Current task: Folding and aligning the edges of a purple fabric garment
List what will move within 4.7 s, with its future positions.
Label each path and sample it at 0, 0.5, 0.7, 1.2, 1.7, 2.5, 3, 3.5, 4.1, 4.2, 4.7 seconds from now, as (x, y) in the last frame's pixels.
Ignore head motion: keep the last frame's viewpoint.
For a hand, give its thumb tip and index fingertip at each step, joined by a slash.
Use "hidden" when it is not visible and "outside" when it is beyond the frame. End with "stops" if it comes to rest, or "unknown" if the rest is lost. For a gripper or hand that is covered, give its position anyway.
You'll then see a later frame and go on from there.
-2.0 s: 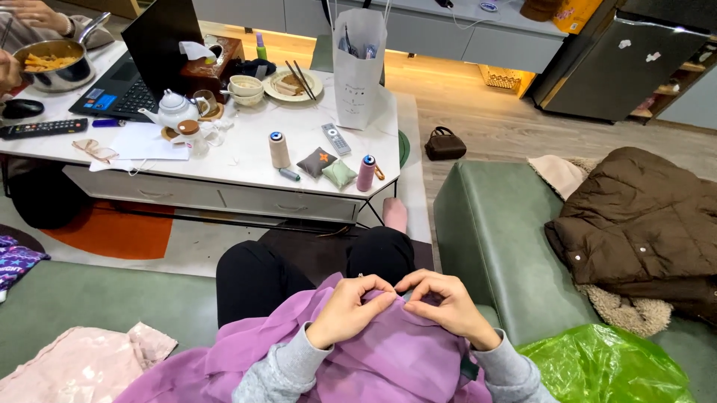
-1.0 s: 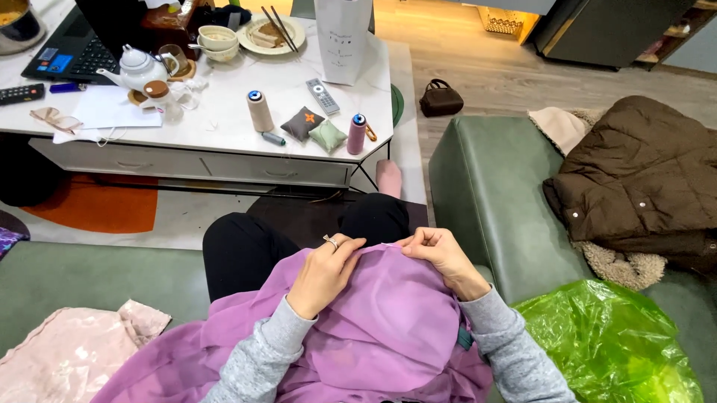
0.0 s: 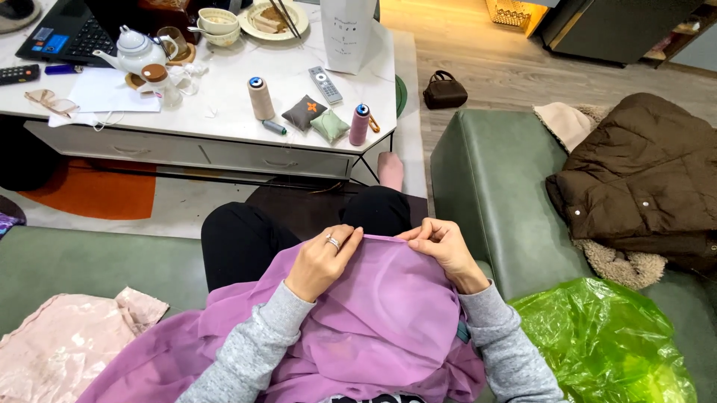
purple sheer garment: (347, 327) (348, 327) (348, 326) (347, 329) (352, 340) (352, 343) (348, 334) stops
left hand: (355, 238)/(360, 231) (356, 235)/(361, 237) (365, 233)/(361, 231) (372, 231)/(354, 226) (390, 265)/(387, 268) (384, 268)/(382, 269) (353, 249)/(361, 241) (347, 241)/(360, 231) (359, 238)/(362, 233) stops
right hand: (406, 243)/(416, 245) (408, 239)/(421, 242) (407, 239)/(418, 242) (405, 243)/(412, 248) (405, 255)/(411, 263) (410, 268)/(421, 273) (413, 247)/(423, 252) (413, 242)/(423, 248) (415, 245)/(426, 250) stops

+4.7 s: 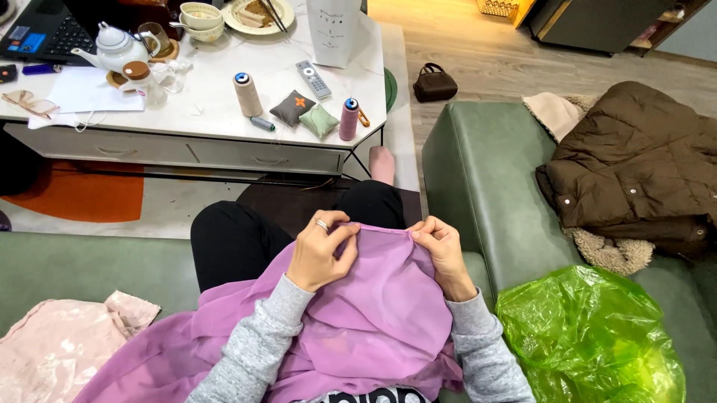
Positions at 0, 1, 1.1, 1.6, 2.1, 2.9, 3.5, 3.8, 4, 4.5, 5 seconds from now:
left hand: (354, 232)/(356, 230) (366, 229)/(355, 235) (365, 229)/(355, 235) (357, 238)/(349, 243) (369, 252)/(364, 258) (372, 259)/(365, 266) (375, 263)/(366, 256) (375, 265)/(367, 252) (351, 245)/(360, 239) (345, 235)/(357, 231) (350, 231)/(353, 224)
right hand: (412, 233)/(422, 238) (401, 244)/(415, 248) (399, 245)/(413, 248) (404, 245)/(417, 250) (406, 244)/(418, 252) (407, 261)/(421, 266) (402, 264)/(415, 271) (405, 260)/(419, 265) (401, 246)/(415, 251) (400, 236)/(410, 241) (404, 235)/(414, 241)

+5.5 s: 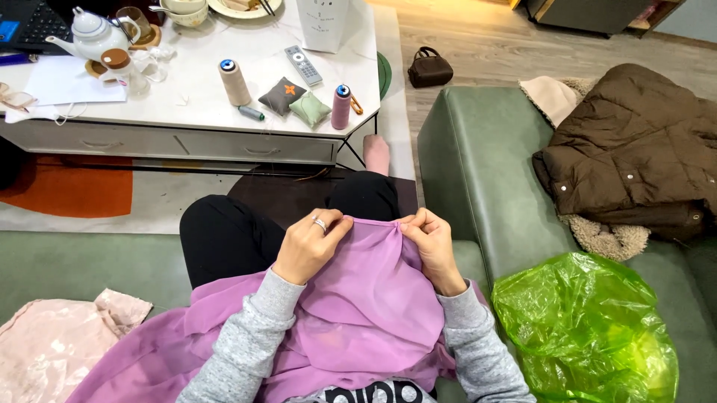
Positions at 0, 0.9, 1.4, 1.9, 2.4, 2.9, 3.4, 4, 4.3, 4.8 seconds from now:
left hand: (344, 220)/(347, 224) (363, 225)/(363, 225) (366, 250)/(364, 252) (361, 249)/(354, 255) (361, 249)/(352, 257) (342, 235)/(349, 234) (336, 216)/(345, 207) (342, 212)/(345, 210) (342, 211)/(347, 211) (359, 210)/(349, 204)
right hand: (399, 226)/(410, 231) (397, 232)/(405, 235) (389, 244)/(399, 248) (391, 248)/(404, 251) (392, 248)/(405, 250) (394, 232)/(404, 236) (399, 219)/(409, 224) (406, 220)/(416, 225) stops

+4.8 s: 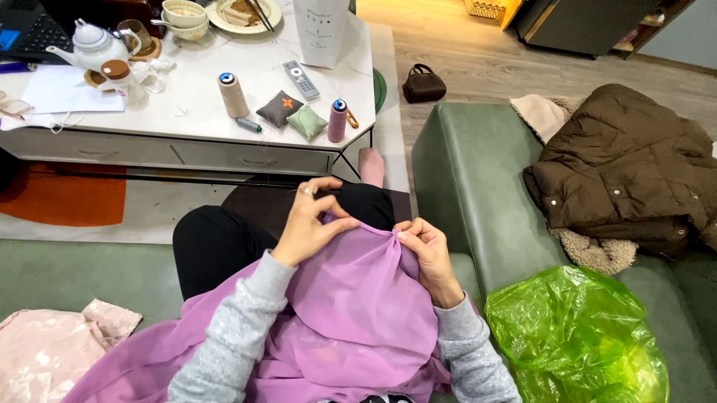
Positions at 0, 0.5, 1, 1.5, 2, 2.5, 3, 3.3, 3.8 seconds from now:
purple sheer garment: (330, 321) (332, 323) (335, 338) (334, 341) (341, 337) (293, 320) (334, 344) (337, 347) (335, 337)
left hand: (354, 221)/(345, 216) (361, 227)/(361, 227) (367, 261)/(368, 263) (357, 261)/(356, 268) (370, 271)/(367, 276) (381, 282)/(373, 286) (350, 285)/(352, 291) (367, 315)/(361, 298) (348, 303)/(353, 294)
right hand: (400, 236)/(410, 239) (402, 238)/(412, 243) (384, 251)/(393, 260) (388, 259)/(401, 264) (384, 270)/(381, 271) (389, 283)/(388, 277) (499, 323)/(502, 325) (553, 319)/(552, 318) outside

